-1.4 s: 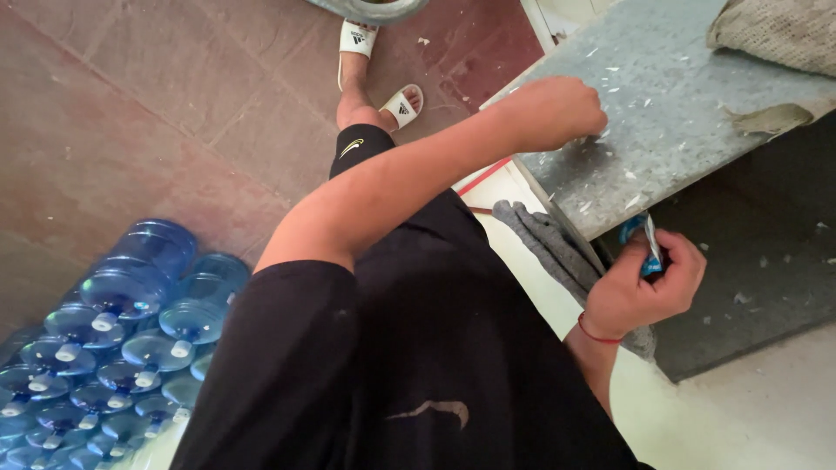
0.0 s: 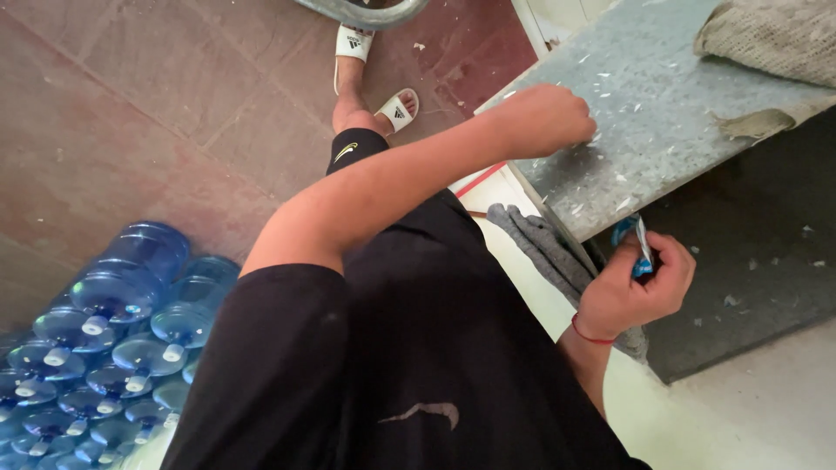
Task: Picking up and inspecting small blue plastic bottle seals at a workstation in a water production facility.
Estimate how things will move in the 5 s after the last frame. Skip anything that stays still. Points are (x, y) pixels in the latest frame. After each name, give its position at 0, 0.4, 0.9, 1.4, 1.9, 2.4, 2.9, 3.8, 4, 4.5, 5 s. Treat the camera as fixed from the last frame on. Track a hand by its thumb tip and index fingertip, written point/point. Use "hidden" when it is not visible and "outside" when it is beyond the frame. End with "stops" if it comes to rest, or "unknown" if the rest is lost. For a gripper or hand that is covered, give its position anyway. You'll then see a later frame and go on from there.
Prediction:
left hand: (549, 121)/(549, 135) (560, 124)/(549, 132) (547, 115)/(552, 129) (551, 113)/(559, 123) (548, 113)/(554, 128) (548, 116)/(553, 131) (528, 88)/(509, 99) (521, 131)/(527, 136) (522, 135)/(523, 145) (528, 130)/(527, 135) (535, 137)/(538, 129)

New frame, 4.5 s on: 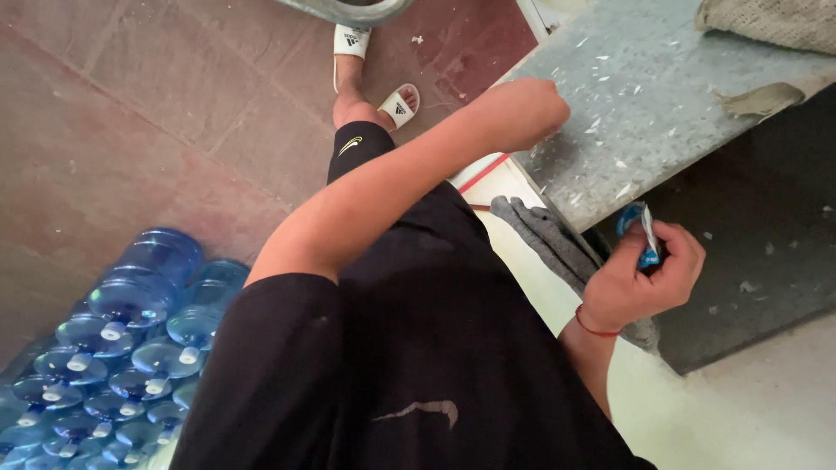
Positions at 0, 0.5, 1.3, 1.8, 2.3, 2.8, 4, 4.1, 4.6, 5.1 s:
left hand: (525, 119)/(524, 124) (532, 126)/(534, 118) (585, 118)/(574, 128) (560, 99)/(583, 101) (585, 169)/(588, 179) (584, 170)/(597, 183) (573, 167)/(606, 178) (574, 169)/(611, 180) (609, 171)/(610, 164) (415, 142)/(412, 146)
right hand: (641, 227)/(651, 228) (642, 231)/(650, 228) (645, 231)/(655, 226) (642, 226)/(652, 226) (643, 230)/(653, 230) (643, 230)/(647, 228) (642, 232)/(647, 229) (642, 232)/(647, 230) (648, 227)/(653, 228) (650, 235)/(694, 235)

